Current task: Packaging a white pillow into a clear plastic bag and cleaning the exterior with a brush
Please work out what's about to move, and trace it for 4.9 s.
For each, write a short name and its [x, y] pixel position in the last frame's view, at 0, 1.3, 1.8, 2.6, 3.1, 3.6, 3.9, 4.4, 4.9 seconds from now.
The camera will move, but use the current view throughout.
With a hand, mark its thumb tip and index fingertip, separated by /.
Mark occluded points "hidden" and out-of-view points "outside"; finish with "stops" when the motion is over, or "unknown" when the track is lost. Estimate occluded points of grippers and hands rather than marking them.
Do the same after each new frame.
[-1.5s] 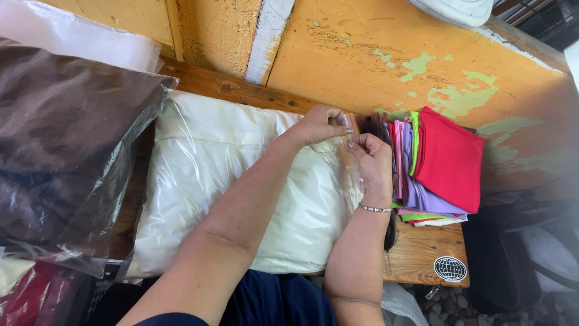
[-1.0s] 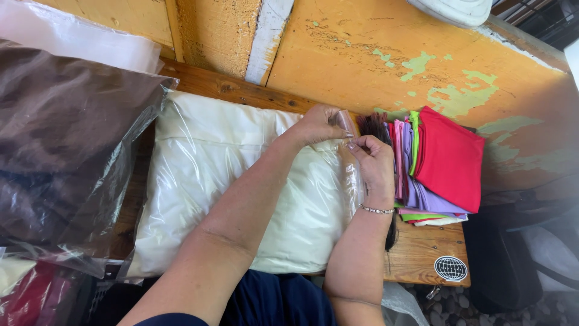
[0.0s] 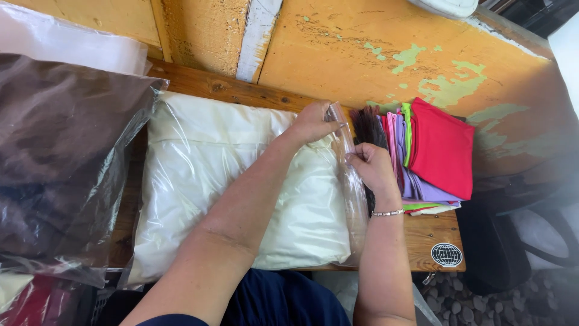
left hand: [343, 130]/[336, 124] [339, 139]/[338, 128] [340, 138]/[340, 128] [341, 137]/[343, 117] [340, 136]/[342, 117] [340, 131]/[340, 113] [339, 130]/[339, 110] [336, 125]/[334, 108] [343, 127]/[328, 111]
right hand: [349, 157]/[348, 154] [340, 146]/[338, 145] [340, 145]/[339, 146] [345, 161]/[344, 163] [350, 169]/[350, 171] [354, 172]/[353, 177] [357, 178]/[356, 184] [358, 196]/[357, 204] [367, 233]/[377, 250]

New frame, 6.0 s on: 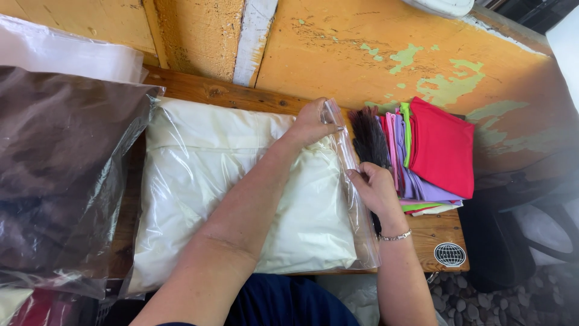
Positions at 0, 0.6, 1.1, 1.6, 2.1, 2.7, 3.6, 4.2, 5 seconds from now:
left hand: [337, 129]/[333, 114] [336, 131]/[334, 116] [339, 130]/[336, 115] [338, 129]/[334, 114] [337, 129]/[333, 113] [333, 126]/[331, 110] [339, 124]/[326, 108] [342, 124]/[329, 107] [335, 104]/[331, 110]
right hand: [351, 173]/[352, 177] [357, 184]/[357, 189] [353, 175]/[357, 168] [353, 173]/[353, 174] [357, 187]/[358, 194] [362, 206]/[365, 216] [369, 234]/[375, 250] [373, 254]/[371, 261] [333, 124]/[337, 128]

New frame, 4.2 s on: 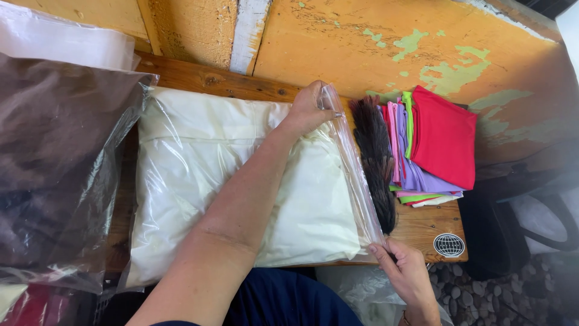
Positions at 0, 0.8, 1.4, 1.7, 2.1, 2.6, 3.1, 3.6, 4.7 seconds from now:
left hand: [342, 116]/[328, 99] [335, 95]/[331, 102] [334, 92]/[322, 102] [340, 94]/[326, 105] [338, 90]/[321, 103] [342, 100]/[332, 107] [339, 94]/[335, 99] [332, 85]/[319, 99] [345, 126]/[342, 121]
right hand: [373, 248]/[371, 255] [333, 116]/[336, 120] [365, 217]/[383, 236] [371, 248]/[378, 263] [375, 257]/[385, 271] [371, 175]/[374, 165] [349, 144]/[353, 147] [375, 251]/[378, 262] [325, 203]/[326, 181]

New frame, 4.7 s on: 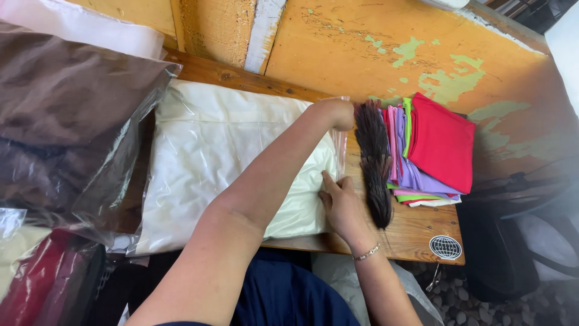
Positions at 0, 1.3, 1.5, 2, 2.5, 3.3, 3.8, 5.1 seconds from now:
white pillow in clear plastic bag: [244, 168] [257, 161] [251, 158] [250, 160] [251, 162] [259, 158] [257, 160] [272, 154]
dark feather duster: [374, 163] [242, 144] [348, 136] [264, 146] [249, 135] [260, 144] [364, 113] [399, 137]
left hand: [344, 123]/[342, 121] [244, 192]/[237, 159] [248, 191]/[237, 158] [232, 196]/[213, 146] [232, 197]/[207, 146] [246, 194]/[226, 163] [210, 156]/[161, 135] [169, 151]/[192, 142]
right hand: [321, 193]/[324, 174] [291, 202]/[279, 176] [353, 180]/[354, 166] [302, 208]/[298, 185] [285, 208]/[283, 185] [298, 197]/[296, 179] [351, 165]/[353, 151] [396, 193]/[406, 183]

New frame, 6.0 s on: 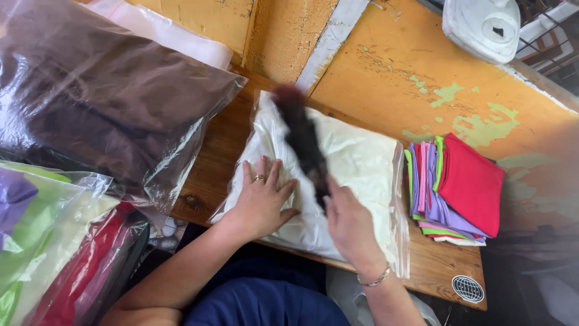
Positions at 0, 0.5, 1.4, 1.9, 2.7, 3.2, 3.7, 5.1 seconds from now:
white pillow in clear plastic bag: [317, 181] [308, 190] [307, 186] [304, 186] [302, 185] [302, 186] [306, 186] [314, 157]
dark feather duster: [305, 143] [392, 180] [347, 168] [398, 195] [393, 187] [373, 177] [290, 186] [387, 174]
left hand: [296, 212]/[291, 186] [301, 207]/[287, 179] [307, 199]/[292, 154] [307, 199]/[289, 155] [300, 195]/[279, 149] [299, 196]/[281, 150] [300, 196]/[279, 150] [326, 185]/[307, 148]
right hand: [331, 199]/[330, 177] [391, 198]/[395, 198] [351, 227]/[355, 207] [395, 225]/[399, 216] [387, 217]/[393, 206] [379, 216]/[378, 204] [320, 234]/[317, 214] [377, 215]/[382, 199]

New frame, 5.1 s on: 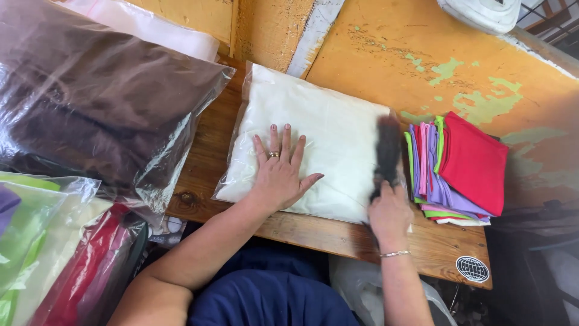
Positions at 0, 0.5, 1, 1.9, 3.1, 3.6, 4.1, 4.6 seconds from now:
white pillow in clear plastic bag: [309, 148] [306, 161] [299, 163] [297, 162] [298, 165] [304, 166] [302, 163] [301, 161]
dark feather duster: [387, 160] [300, 168] [395, 167] [356, 140] [390, 164] [288, 178] [347, 155] [395, 169]
left hand: [323, 175]/[302, 138] [304, 193]/[286, 165] [316, 173]/[293, 132] [309, 171]/[293, 127] [301, 171]/[287, 129] [290, 171]/[276, 125] [297, 170]/[283, 127] [310, 170]/[296, 147]
right hand: [378, 202]/[383, 185] [330, 219]/[326, 195] [392, 198]/[395, 184] [357, 191]/[360, 173] [387, 197]/[389, 185] [312, 223]/[306, 200] [351, 202]/[351, 182] [390, 197]/[393, 188]

